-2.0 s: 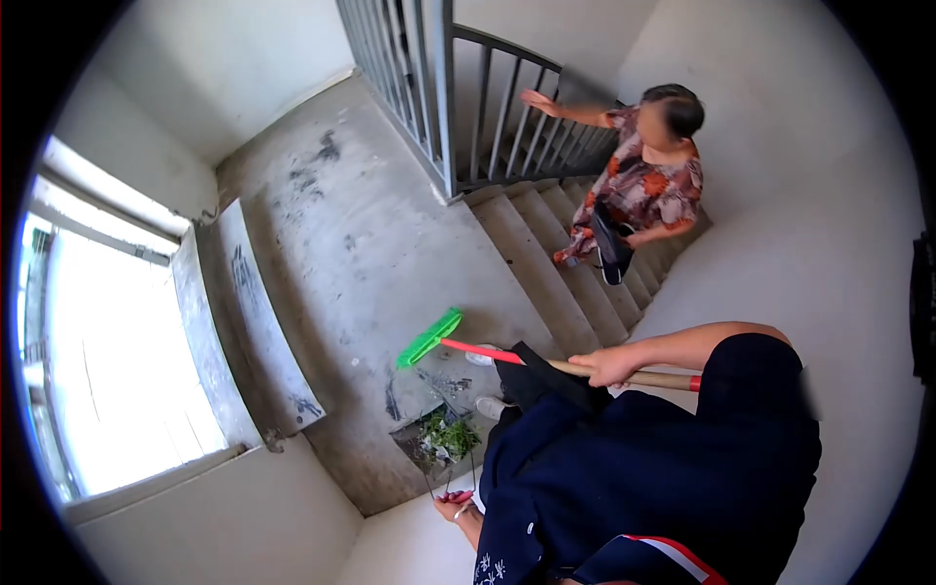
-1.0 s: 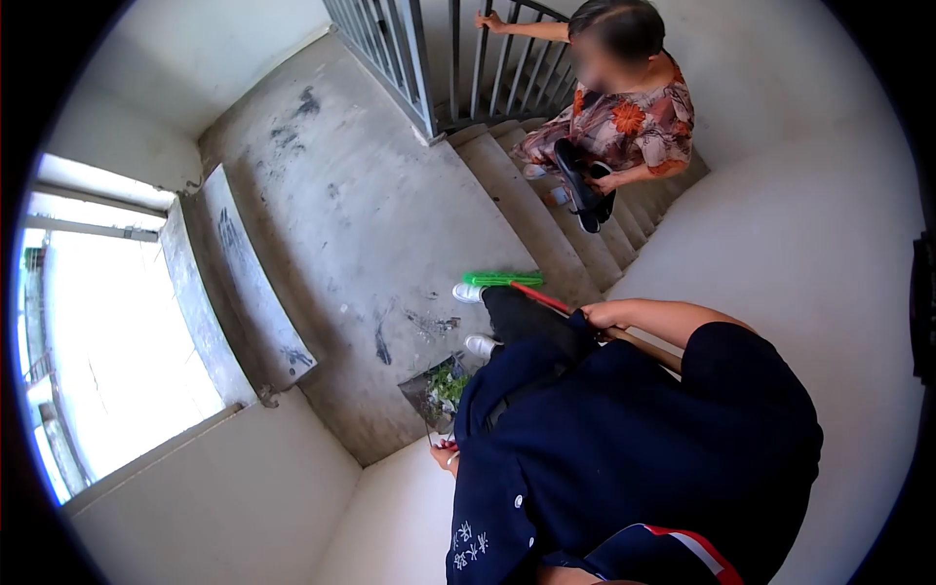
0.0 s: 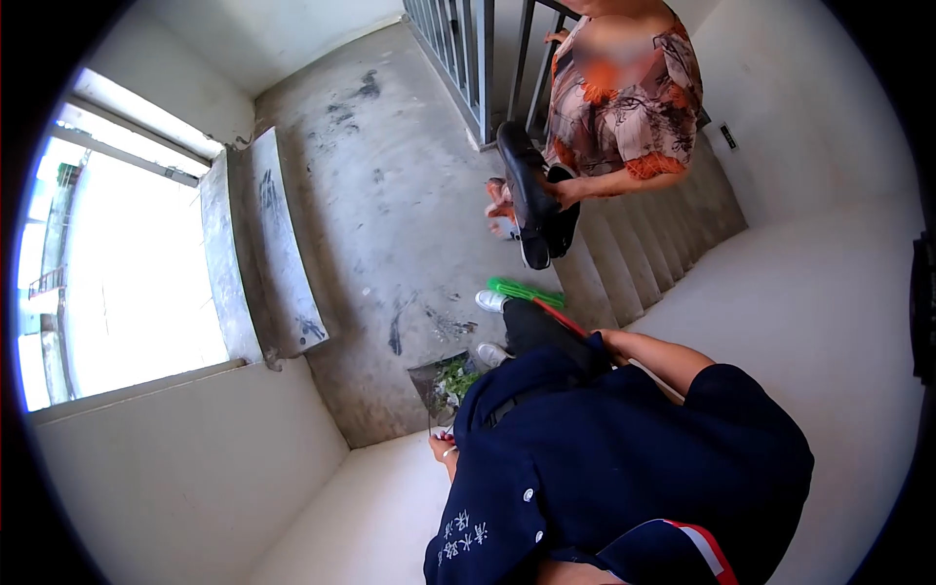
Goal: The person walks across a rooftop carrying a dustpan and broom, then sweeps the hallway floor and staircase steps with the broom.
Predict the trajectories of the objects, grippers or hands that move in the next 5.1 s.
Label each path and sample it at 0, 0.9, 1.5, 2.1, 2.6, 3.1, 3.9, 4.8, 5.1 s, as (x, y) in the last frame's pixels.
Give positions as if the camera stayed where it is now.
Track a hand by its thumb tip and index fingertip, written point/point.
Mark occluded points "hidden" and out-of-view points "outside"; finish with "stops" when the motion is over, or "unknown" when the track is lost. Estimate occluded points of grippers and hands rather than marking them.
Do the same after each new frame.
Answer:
green broom with red and wooden handle: (563, 319) (530, 304) (540, 310) (555, 297) (531, 293) (520, 277) (441, 218) (397, 249) (400, 246)
long-handled dustpan with weeds and litter: (446, 386) (444, 398) (438, 396) (437, 395) (425, 399) (429, 398) (445, 374) (477, 379) (491, 364)
left hand: (429, 433)/(435, 435) (439, 430)/(446, 430) (440, 421)/(444, 421) (429, 421)/(436, 421) (428, 415)/(431, 415) (430, 418)/(437, 416) (478, 409)/(483, 405) (530, 383)/(535, 377) (560, 369)/(564, 363)
right hand: (584, 352)/(580, 357) (589, 330)/(583, 340) (575, 307)/(571, 313) (582, 314)/(578, 318) (567, 313)/(572, 313) (567, 310)/(566, 303) (484, 205)/(484, 204) (416, 227)/(415, 228) (415, 216)/(408, 222)

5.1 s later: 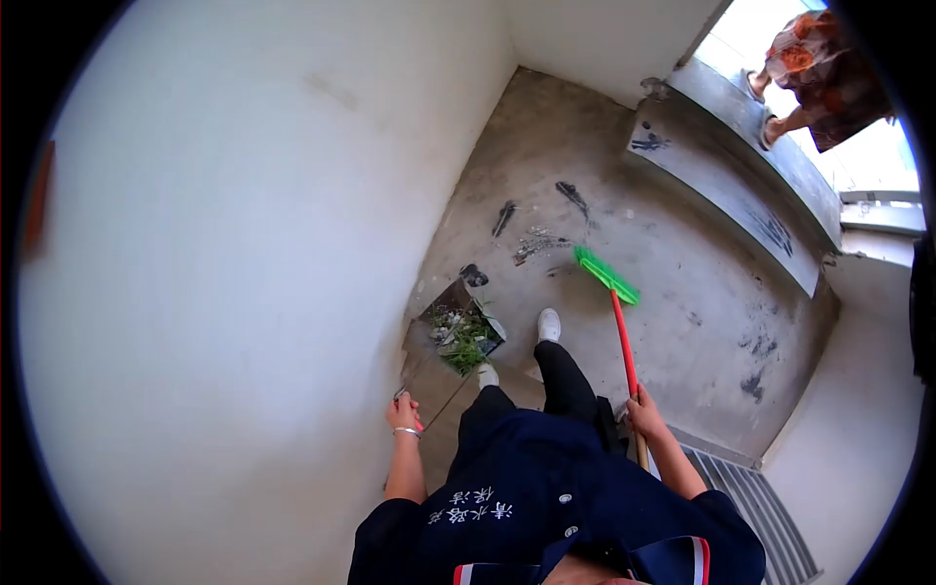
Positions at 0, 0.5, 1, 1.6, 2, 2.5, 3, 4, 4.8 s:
green broom with red and wooden handle: (626, 354) (555, 219) (564, 323) (588, 341) (602, 338) (605, 337) (541, 373) (499, 431) (458, 431)
long-handled dustpan with weeds and litter: (458, 329) (458, 332) (452, 348) (459, 357) (474, 363) (475, 370) (454, 400) (436, 399) (431, 399)
left hand: (405, 394)/(408, 401) (427, 396)/(429, 402) (442, 390)/(443, 401) (458, 383)/(453, 387) (462, 373)/(454, 374) (442, 416)/(438, 423) (439, 428)/(432, 431) (438, 418)/(434, 419) (435, 417)/(431, 418)
right hand: (628, 399)/(633, 382) (570, 246)/(570, 229) (583, 364)/(586, 348) (584, 372)/(592, 359) (592, 377)/(605, 360) (597, 365)/(612, 350) (541, 406)/(547, 391) (499, 471)/(507, 455) (486, 477)/(484, 460)

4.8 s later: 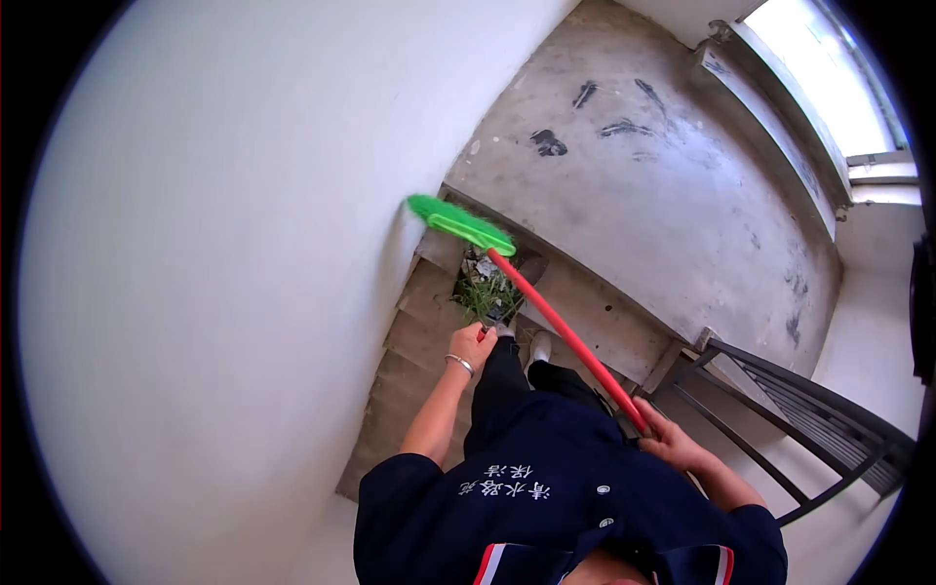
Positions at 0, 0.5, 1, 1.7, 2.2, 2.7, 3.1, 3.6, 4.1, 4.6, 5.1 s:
green broom with red and wooden handle: (570, 336) (550, 317) (611, 380) (623, 424) (550, 454) (521, 421) (463, 358) (519, 442) (517, 451) (491, 466) (421, 425)
long-handled dustpan with weeds and litter: (493, 285) (512, 324) (502, 324) (493, 343) (517, 377) (509, 383) (438, 382) (412, 389) (422, 385) (440, 396) (417, 397)
left hand: (495, 331)/(480, 341) (486, 385)/(480, 400) (447, 357)/(441, 371) (459, 384)/(448, 391) (484, 395)/(470, 399) (459, 420)/(451, 427) (416, 421)/(412, 429) (397, 415)/(392, 420) (397, 405)/(388, 407) (412, 412)/(404, 415) (379, 425)/(374, 430)
right hand: (644, 437)/(640, 393) (586, 349)/(575, 331) (629, 446)/(633, 428) (592, 461)/(613, 446) (542, 525)/(558, 503) (535, 488)/(545, 467) (486, 384)/(479, 369) (518, 481)/(526, 469) (490, 478)/(507, 473) (458, 507)/(474, 500) (435, 470)/(439, 456)

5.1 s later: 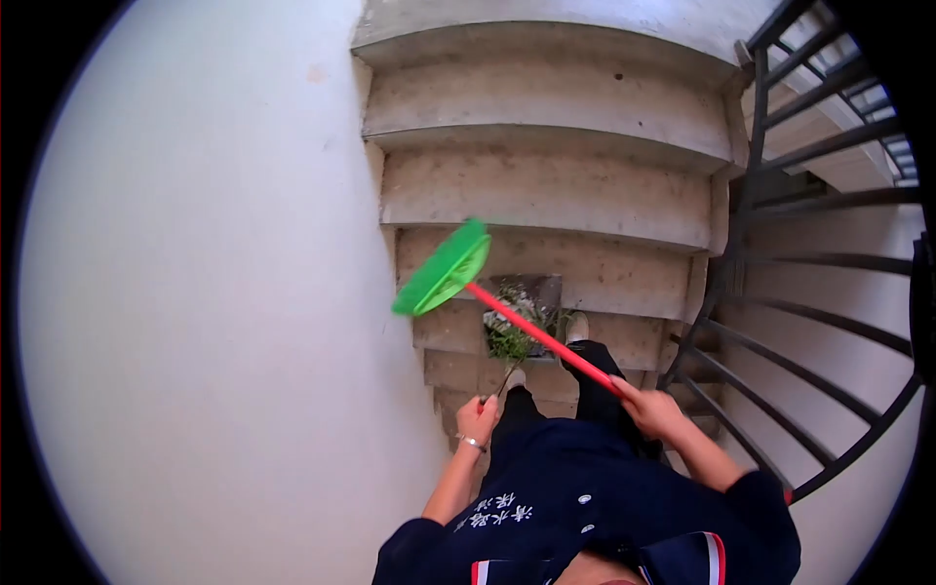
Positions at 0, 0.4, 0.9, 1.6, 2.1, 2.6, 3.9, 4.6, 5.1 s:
green broom with red and wooden handle: (559, 348) (514, 301) (650, 404) (594, 455) (534, 524) (484, 537) (539, 431) (550, 407) (598, 435)
long-handled dustpan with weeds and litter: (522, 316) (472, 364) (467, 379) (569, 376) (571, 415) (578, 424) (494, 429) (463, 418) (469, 430)
left hand: (495, 397)/(492, 410) (460, 422)/(460, 434) (465, 421)/(462, 431) (543, 391)/(531, 399) (540, 407)/(529, 412) (537, 420)/(524, 424) (470, 462)/(469, 469) (444, 443)/(442, 447) (456, 449)/(453, 452)
right hand: (625, 404)/(617, 378) (543, 318)/(530, 303) (660, 452)/(668, 432) (594, 510)/(605, 494) (504, 533)/(507, 532) (464, 545)/(465, 545) (566, 476)/(571, 466) (564, 436)/(568, 427) (588, 457)/(598, 451)

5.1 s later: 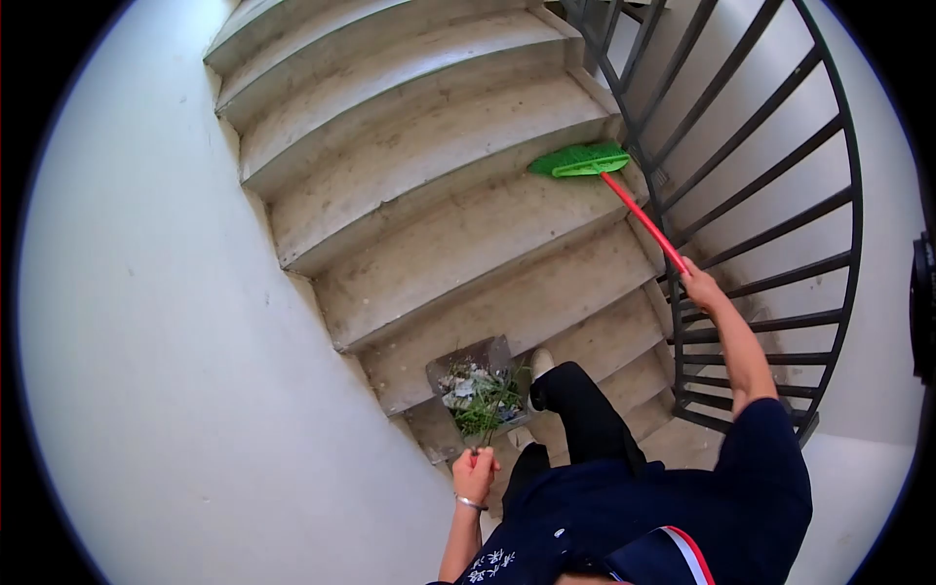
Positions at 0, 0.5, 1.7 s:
green broom with red and wooden handle: (658, 237) (601, 417) (660, 325)
long-handled dustpan with weeds and litter: (478, 389) (471, 405) (487, 419)
left hand: (490, 448)/(490, 460) (502, 442)/(500, 454) (502, 463)/(501, 475)
right hand: (685, 277)/(685, 260) (677, 476)/(673, 450) (701, 358)/(697, 339)

